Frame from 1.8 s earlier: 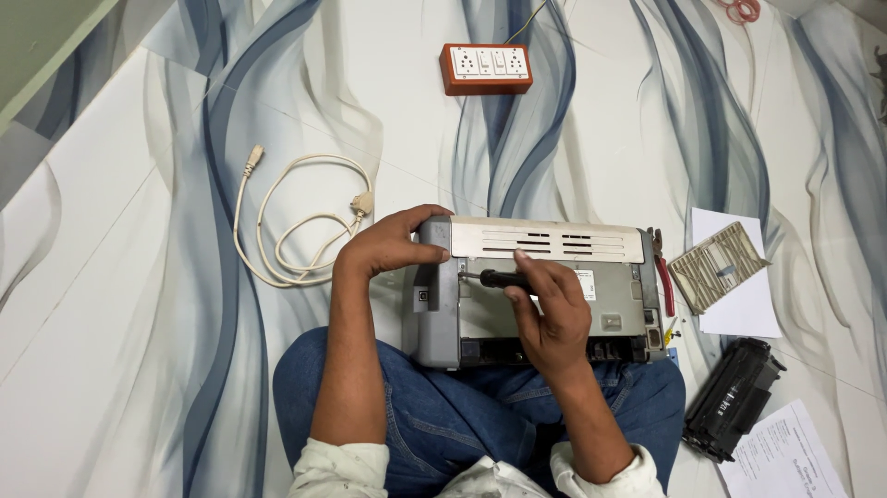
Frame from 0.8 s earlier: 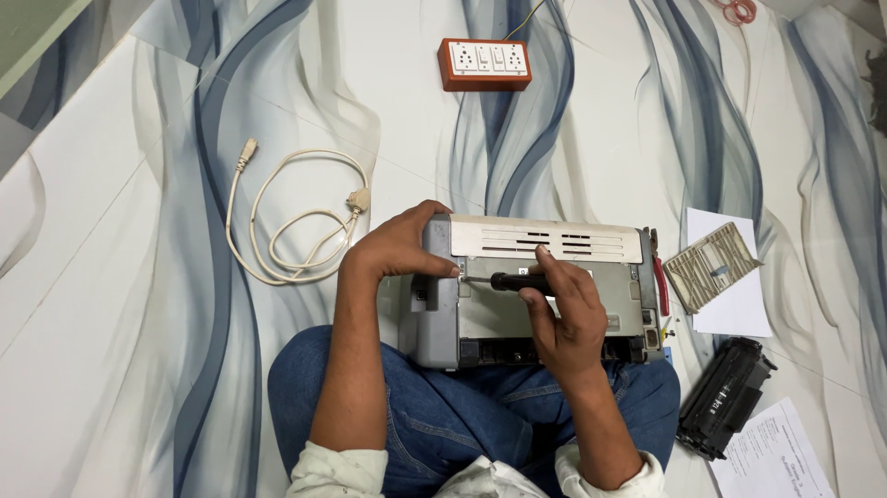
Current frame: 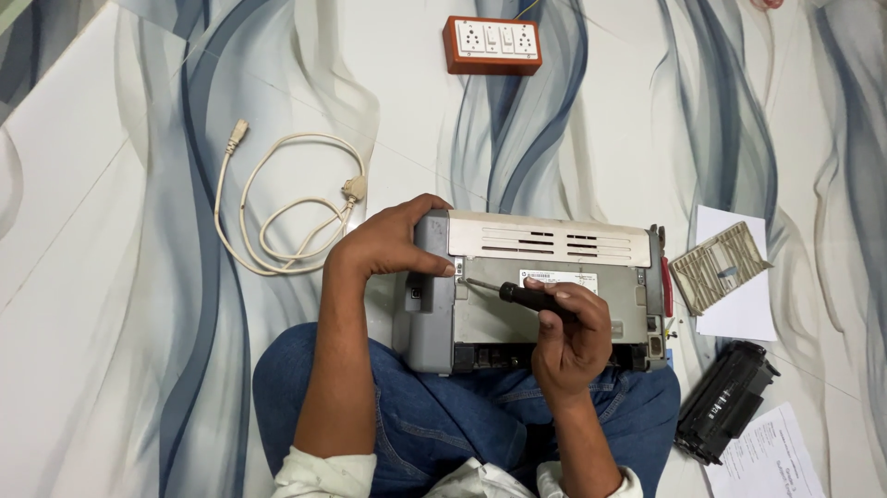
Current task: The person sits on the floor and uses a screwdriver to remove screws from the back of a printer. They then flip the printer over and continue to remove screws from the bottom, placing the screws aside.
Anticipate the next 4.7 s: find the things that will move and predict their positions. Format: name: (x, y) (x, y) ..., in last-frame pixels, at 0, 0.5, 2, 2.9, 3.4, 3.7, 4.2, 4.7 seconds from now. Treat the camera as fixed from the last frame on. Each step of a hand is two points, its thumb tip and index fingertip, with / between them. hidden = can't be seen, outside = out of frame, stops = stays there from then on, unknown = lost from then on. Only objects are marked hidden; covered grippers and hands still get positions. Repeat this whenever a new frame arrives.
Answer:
black-handled screwdriver: (518, 293) (515, 295) (501, 285) (496, 282) (495, 277) (497, 281) (485, 283) (499, 288)
right hand: (544, 314)/(559, 298) (539, 316)/(554, 299) (519, 302)/(526, 271) (519, 296)/(523, 266) (505, 278)/(520, 254) (504, 289)/(519, 257) (487, 289)/(499, 269) (495, 287)/(517, 258)

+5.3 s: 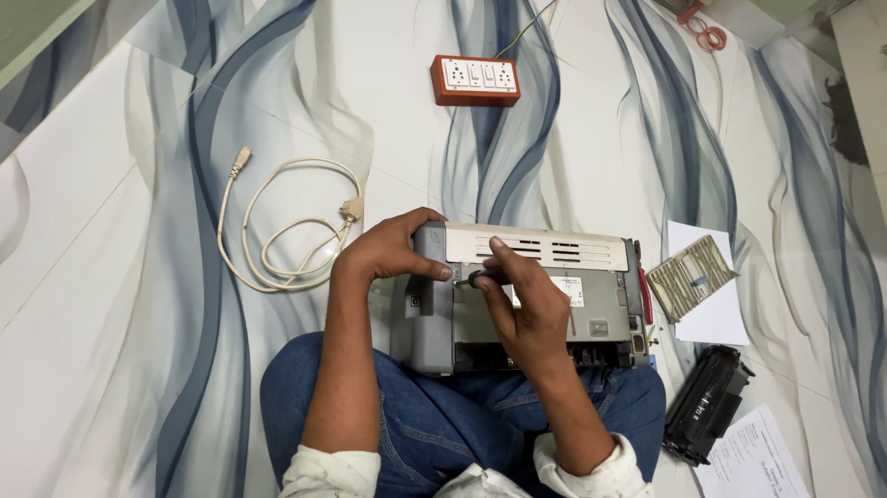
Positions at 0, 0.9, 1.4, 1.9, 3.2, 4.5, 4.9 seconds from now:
left hand: (446, 281)/(444, 226) (446, 279)/(444, 226) (447, 266)/(445, 225) (448, 268)/(445, 227) (439, 242)/(446, 226) stops
right hand: (478, 278)/(496, 233) (506, 281)/(516, 237) (510, 285)/(525, 242) (494, 286)/(512, 247) (490, 266)/(490, 237) (470, 277)/(478, 239) (480, 288)/(467, 246)

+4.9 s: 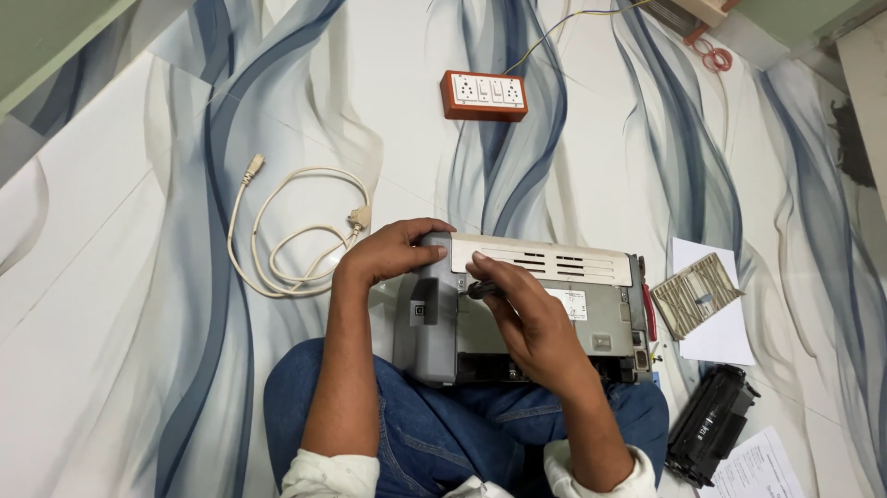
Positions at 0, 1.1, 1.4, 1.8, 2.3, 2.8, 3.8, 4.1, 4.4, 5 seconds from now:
black-handled screwdriver: (478, 289) (493, 294) (497, 294) (470, 291) (475, 292) (488, 283) (483, 275) (481, 276) (480, 271) (474, 277)
grey and white laser printer: (525, 310) (520, 318) (520, 315) (518, 311) (518, 316) (521, 312) (550, 358) (548, 345) (544, 341) (531, 323)
left hand: (445, 254)/(452, 237) (441, 252)/(451, 229) (442, 250)/(451, 227) (443, 251)/(452, 229) (445, 254)/(452, 232) (440, 251)/(446, 229) (455, 292)/(456, 283) (441, 279)/(445, 262) (398, 235)/(402, 219) (412, 230)/(425, 227)
right hand: (489, 301)/(477, 259) (497, 306)/(521, 295) (503, 310)/(517, 287) (499, 290)/(494, 287) (486, 301)/(496, 282) (491, 300)/(505, 284) (484, 286)/(477, 242) (483, 278)/(478, 243) (475, 277)/(475, 236) (479, 279)/(479, 254)

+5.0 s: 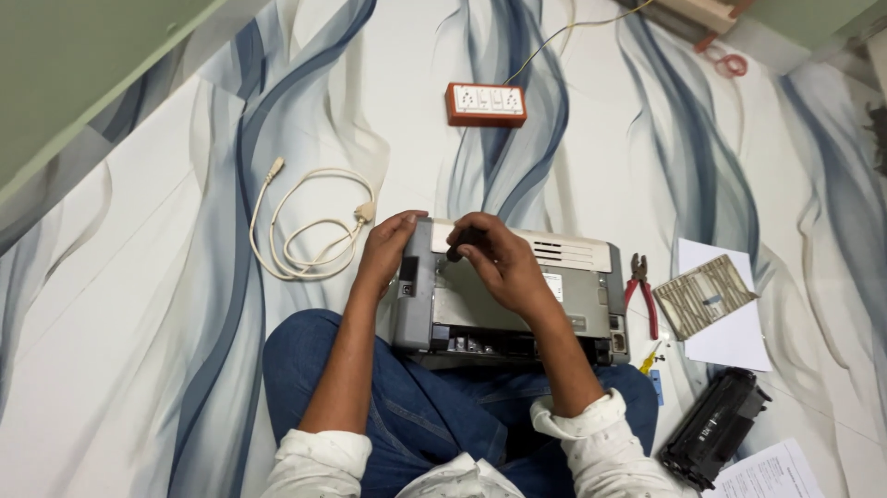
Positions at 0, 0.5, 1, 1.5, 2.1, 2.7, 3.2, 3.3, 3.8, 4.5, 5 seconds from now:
black-handled screwdriver: (456, 250) (453, 250) (465, 247) (458, 247) (448, 246) (445, 258) (447, 243) (445, 245) (461, 236) (567, 293) (568, 289)
grey and white laser printer: (509, 293) (505, 277) (508, 284) (507, 285) (508, 287) (509, 288) (510, 285) (510, 285) (511, 283) (519, 278) (518, 277)
left hand: (412, 218)/(426, 218) (416, 213)/(428, 213) (414, 214)/(427, 213) (414, 216)/(428, 216) (415, 217)/(429, 217) (416, 217)/(430, 218) (417, 217)/(430, 212) (418, 219)/(430, 214) (413, 217)/(425, 212) (432, 297)/(399, 272) (427, 296)/(402, 273)
right hand: (461, 253)/(460, 230) (457, 251)/(465, 225) (477, 238)/(472, 206) (464, 247)/(456, 216) (441, 240)/(447, 213) (454, 257)/(449, 231) (451, 240)/(437, 211) (448, 244)/(436, 218) (461, 233)/(468, 203) (561, 277)/(565, 257) (563, 274)/(566, 254)

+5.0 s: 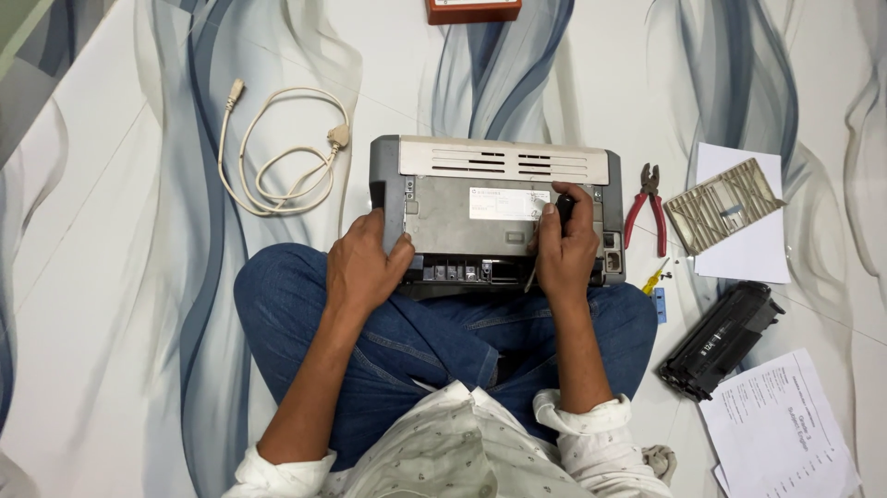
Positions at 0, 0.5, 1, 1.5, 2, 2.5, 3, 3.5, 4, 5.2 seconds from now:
black-handled screwdriver: (557, 224) (447, 290) (445, 302) (646, 305) (669, 299) (692, 293) (656, 282) (633, 277) (630, 272) (625, 270)
grey and white laser printer: (496, 214) (495, 213) (497, 217) (496, 215) (492, 209) (489, 219) (482, 219) (479, 219) stops
left hand: (406, 238)/(381, 215) (378, 285)/(381, 215) (387, 289)/(384, 219) (489, 300)/(493, 253) (554, 289)/(562, 220) (559, 295)/(559, 235) (559, 291)/(558, 235) stops
right hand: (551, 208)/(555, 186) (452, 307)/(449, 274) (437, 320)/(430, 269) (621, 283)/(637, 278) (578, 267)/(628, 249) (721, 286)/(720, 261) (652, 294)/(687, 278) (633, 293)/(662, 271) (628, 287)/(654, 265) (631, 288)/(639, 267)

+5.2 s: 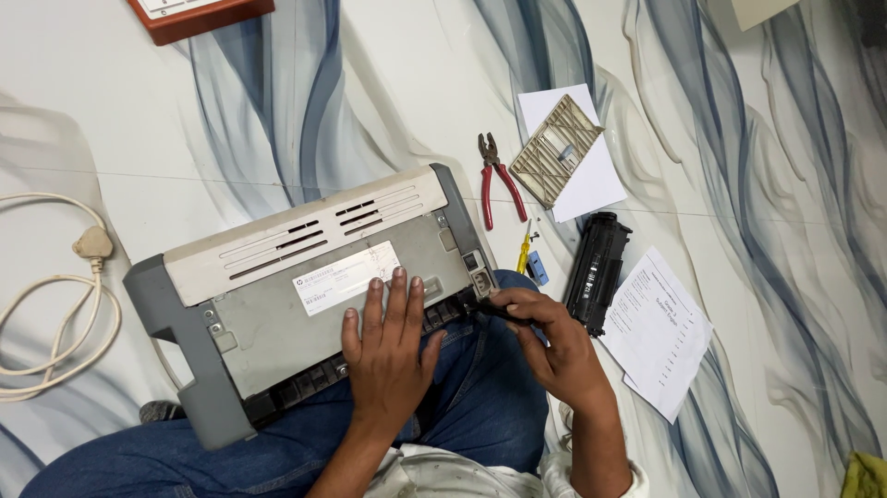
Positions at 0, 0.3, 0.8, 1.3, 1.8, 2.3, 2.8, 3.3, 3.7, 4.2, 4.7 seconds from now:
black-handled screwdriver: (502, 310) (503, 311) (502, 311) (494, 309) (493, 310) (496, 308) (545, 328) (459, 361) (413, 366) (394, 371) (353, 386)
grey and white laser printer: (316, 300) (317, 300) (317, 300) (316, 300) (317, 299) (318, 299) (327, 296) (337, 288) (328, 292) stops
left hand: (442, 333)/(417, 285) (443, 333)/(418, 285) (445, 333)/(417, 285) (444, 332)/(417, 284) (443, 332)/(416, 283) (442, 332)/(417, 285) (419, 359)/(395, 297) (382, 365)/(348, 318) (373, 367)/(304, 368) (374, 366)/(306, 363) (377, 370)/(299, 375)
right hand: (513, 324)/(514, 308) (515, 325)/(514, 308) (515, 326)/(514, 308) (511, 323)/(503, 302) (501, 320)/(498, 300) (501, 311)/(509, 290) (541, 337)/(571, 316) (467, 371)/(487, 350) (416, 376)/(429, 356) (399, 382)/(407, 367) (375, 391)/(350, 375)

